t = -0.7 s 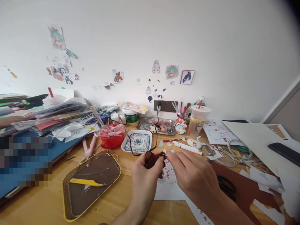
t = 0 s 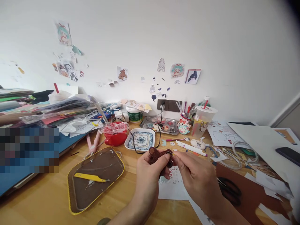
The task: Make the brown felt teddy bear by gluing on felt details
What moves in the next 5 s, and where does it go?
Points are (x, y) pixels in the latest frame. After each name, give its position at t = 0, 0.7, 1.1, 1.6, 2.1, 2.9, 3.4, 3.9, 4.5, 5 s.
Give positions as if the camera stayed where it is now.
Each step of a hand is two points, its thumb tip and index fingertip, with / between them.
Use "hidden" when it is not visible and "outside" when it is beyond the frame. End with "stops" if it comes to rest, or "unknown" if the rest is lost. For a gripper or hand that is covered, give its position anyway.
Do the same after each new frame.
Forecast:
brown felt teddy bear: (159, 156) (157, 156) (157, 158) (158, 162) (159, 163) (157, 156) (159, 149) (159, 149) (169, 157) (159, 151)
yellow tweezers: hidden (183, 156) (177, 153) (176, 156) hidden hidden (186, 162) (183, 160) (193, 153) (189, 153)
left hand: (169, 153)/(169, 155) (168, 152)/(166, 151) (169, 153)/(167, 152) (169, 155)/(167, 153) (169, 158)/(168, 156) (167, 153)/(166, 150) (166, 148)/(165, 144) (171, 153)/(165, 144) (181, 161)/(177, 159) (173, 155)/(171, 154)
right hand: (178, 157)/(171, 159) (181, 157)/(175, 154) (183, 159)/(176, 155) (181, 160)/(176, 158) (181, 161)/(176, 164) (182, 157)/(178, 154) (176, 158)/(176, 162) (175, 158)/(176, 159) (183, 153)/(182, 157) (179, 153)/(177, 157)

